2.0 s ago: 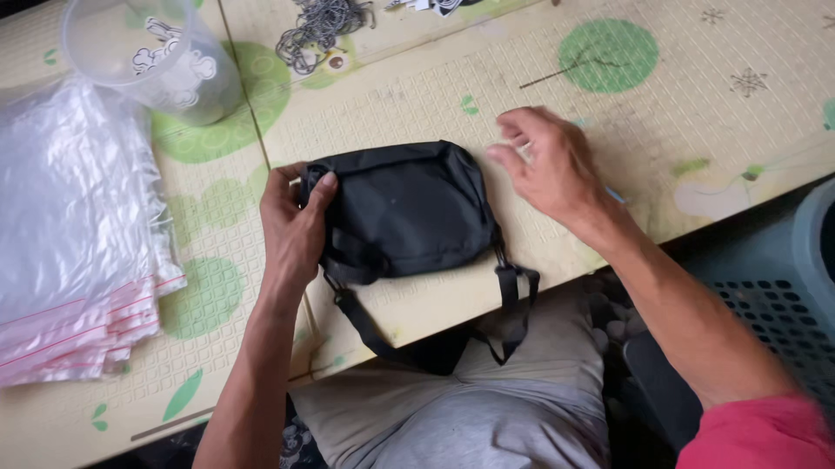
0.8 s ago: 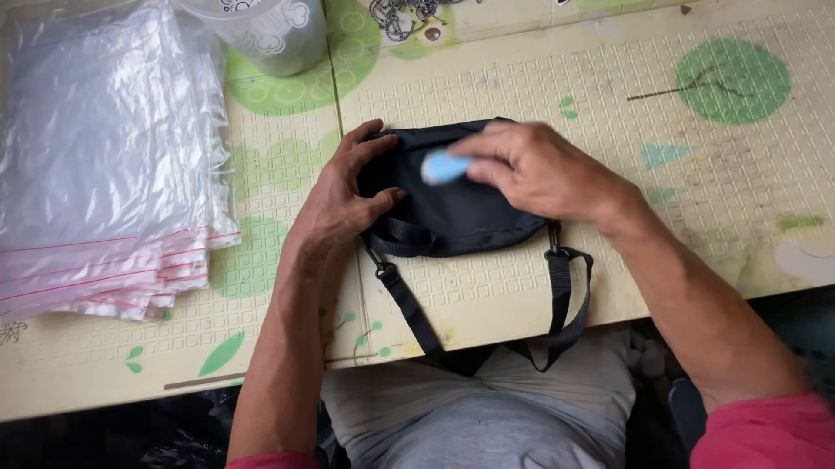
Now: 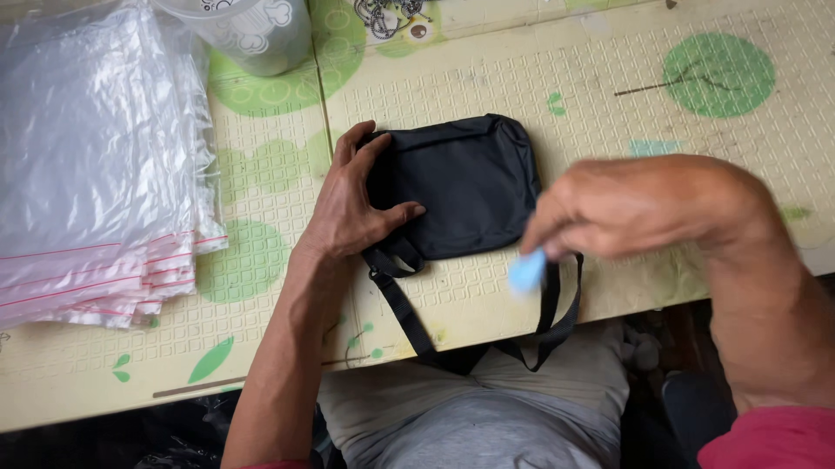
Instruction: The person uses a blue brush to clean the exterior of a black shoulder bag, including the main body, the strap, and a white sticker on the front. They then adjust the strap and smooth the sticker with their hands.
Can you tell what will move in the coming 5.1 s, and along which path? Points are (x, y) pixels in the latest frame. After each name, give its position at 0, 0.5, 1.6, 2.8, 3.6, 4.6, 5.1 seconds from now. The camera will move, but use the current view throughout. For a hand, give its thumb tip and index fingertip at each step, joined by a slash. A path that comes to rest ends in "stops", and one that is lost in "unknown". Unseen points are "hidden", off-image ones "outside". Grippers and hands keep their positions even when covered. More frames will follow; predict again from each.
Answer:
small blue brush: (534, 266) (448, 159) (369, 145) (403, 313) (431, 263) (415, 274) (398, 226)
left hand: (420, 213)/(388, 139) (382, 205)/(353, 115) (382, 180)/(326, 107) (356, 152)/(365, 138) (357, 152)/(363, 138) (365, 149)/(364, 134) (359, 152)/(366, 142)
right hand: (561, 240)/(526, 262) (456, 169)/(444, 150) (392, 141)/(372, 134) (411, 315)/(388, 308) (454, 275)/(426, 266) (426, 272)/(400, 276) (418, 236)/(397, 217)

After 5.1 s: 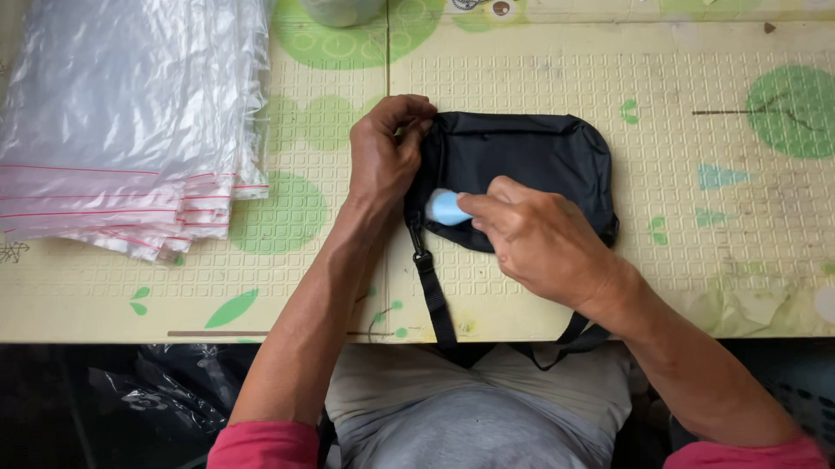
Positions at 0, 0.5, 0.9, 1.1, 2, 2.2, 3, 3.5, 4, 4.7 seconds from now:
small blue brush: (458, 207) (555, 196) (554, 202) (520, 209) (618, 176) (593, 161) (513, 137) (587, 136) (501, 140) (470, 142)
left hand: (423, 124)/(434, 114) (438, 124)/(446, 111) (474, 222)/(467, 199) (461, 147)/(436, 161) (488, 181)/(456, 130) (486, 194)/(480, 142) (485, 211)/(465, 116) (484, 214)/(467, 116) (461, 186)/(444, 180) (442, 195)/(428, 148)
right hand: (476, 222)/(459, 198) (572, 214)/(561, 188) (573, 215)/(560, 193) (538, 225)/(525, 195) (638, 198)/(625, 161) (607, 176)/(590, 171) (517, 161)/(510, 144) (600, 158)/(589, 145) (511, 154)/(497, 134) (480, 144)/(464, 132)

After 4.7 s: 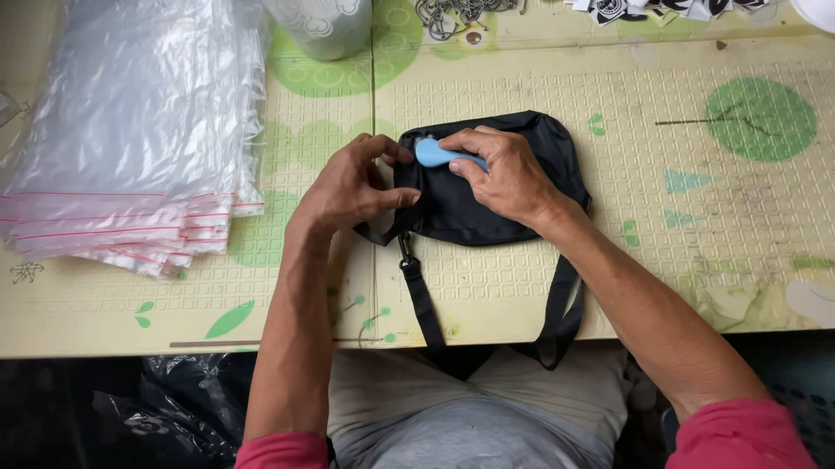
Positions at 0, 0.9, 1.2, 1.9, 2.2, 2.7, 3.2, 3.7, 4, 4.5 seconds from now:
small blue brush: (444, 155) (435, 195) (425, 225) (481, 205) (483, 204) (438, 224) (415, 206) (610, 212) (628, 218) (558, 144)
left hand: (420, 204)/(406, 162) (403, 138)/(407, 166) (410, 155)/(400, 182) (428, 174)/(398, 178) (438, 264)/(432, 183) (385, 203)/(417, 199) (390, 204)/(418, 196) (369, 206)/(419, 197) (500, 197)/(455, 195) (575, 217)/(530, 172)
right hand: (453, 156)/(437, 146) (446, 192)/(431, 187) (438, 228)/(417, 226) (491, 216)/(475, 202) (494, 219)/(480, 201) (463, 239)/(442, 224) (441, 217)/(417, 205) (628, 236)/(621, 206) (645, 243)/(640, 211) (572, 156)/(562, 148)

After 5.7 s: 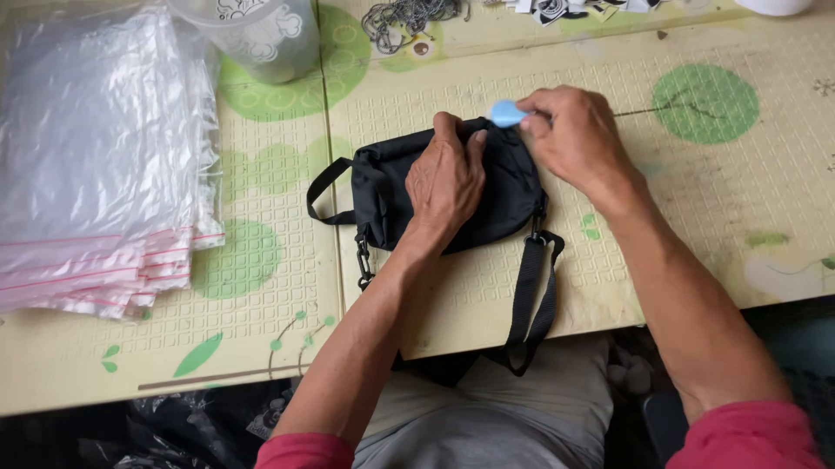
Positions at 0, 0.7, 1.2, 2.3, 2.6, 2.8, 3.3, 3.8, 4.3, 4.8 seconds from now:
small blue brush: (514, 116) (531, 146) (511, 130) (491, 112) (488, 112) (482, 112) (379, 103) (521, 145) (561, 229) (542, 242)
left hand: (480, 133)/(458, 137) (499, 117)/(459, 134) (482, 137)/(461, 142) (372, 172)/(361, 155) (368, 184)/(376, 169) (383, 205)/(379, 182) (394, 211)/(379, 183) (422, 195)/(393, 169) (520, 259)/(493, 199) (517, 227)/(531, 168)
right hand: (526, 119)/(520, 109) (538, 153)/(532, 144) (519, 141)/(513, 128) (484, 142)/(494, 104) (483, 141)/(492, 107) (482, 141)/(490, 108) (382, 106)/(412, 129) (541, 148)/(525, 132) (580, 243)/(566, 216) (541, 262)/(539, 237)

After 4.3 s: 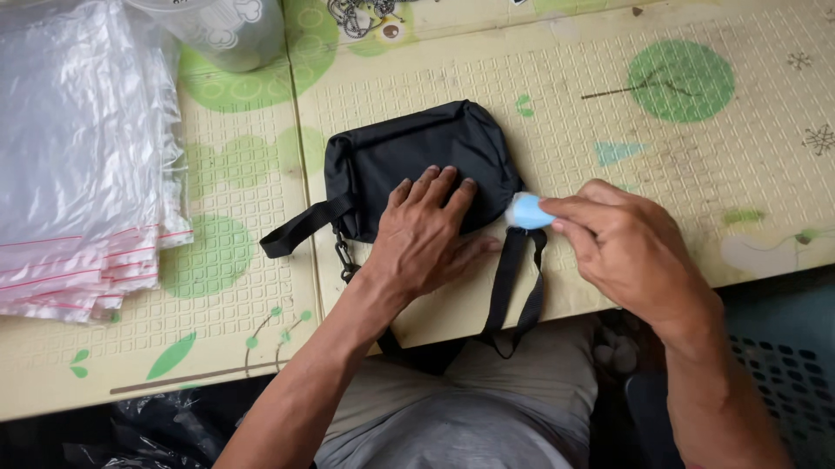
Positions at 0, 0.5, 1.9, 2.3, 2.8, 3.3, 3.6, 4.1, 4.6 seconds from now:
small blue brush: (536, 212) (518, 226) (540, 180) (532, 201) (513, 199) (548, 209) (519, 174) (508, 172) (504, 192)
left hand: (498, 244)/(469, 184) (493, 211)/(506, 150) (476, 172)/(507, 164) (476, 174)/(508, 168) (475, 176)/(509, 169) (500, 188)/(503, 168) (485, 164)/(495, 154) (481, 161)/(495, 149) (490, 159)/(494, 154)
right hand: (556, 225)/(541, 199) (518, 246)/(515, 221) (548, 196)/(544, 168) (543, 212)/(540, 197) (524, 211)/(517, 189) (574, 217)/(550, 209) (534, 178)/(514, 160) (523, 172)/(504, 156) (514, 202)/(498, 190)

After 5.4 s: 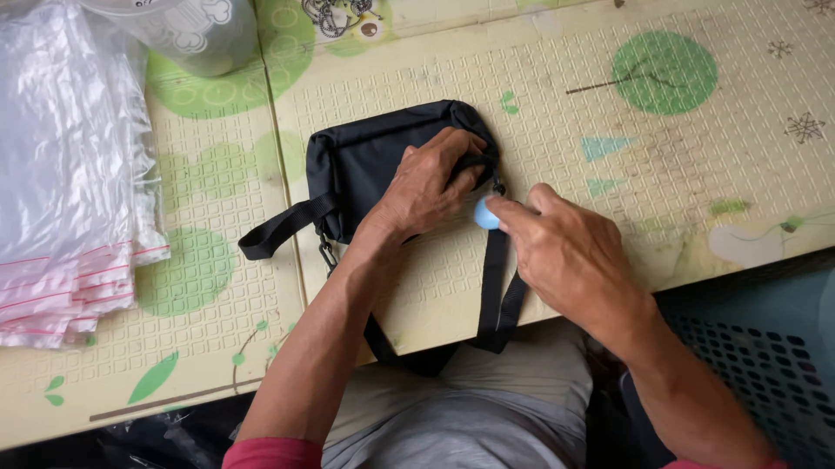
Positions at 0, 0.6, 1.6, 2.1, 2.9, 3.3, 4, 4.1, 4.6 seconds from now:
small blue brush: (491, 214) (488, 248) (301, 226) (336, 331) (306, 230) (311, 244) (317, 273) (332, 268) (333, 401)
left hand: (474, 171)/(482, 157) (513, 169)/(485, 187) (372, 201)/(380, 194) (378, 207)/(375, 196) (375, 200)/(373, 186) (380, 208)/(375, 193) (381, 211)/(373, 195) (381, 207)/(372, 193) (379, 213)/(366, 201)
right hand: (525, 221)/(490, 202) (506, 257)/(483, 230) (326, 237)/(321, 240) (340, 315)/(332, 311) (325, 232)/(329, 239) (325, 261)/(327, 257) (333, 269)/(336, 276) (341, 268)/(346, 261) (352, 390)/(359, 387)

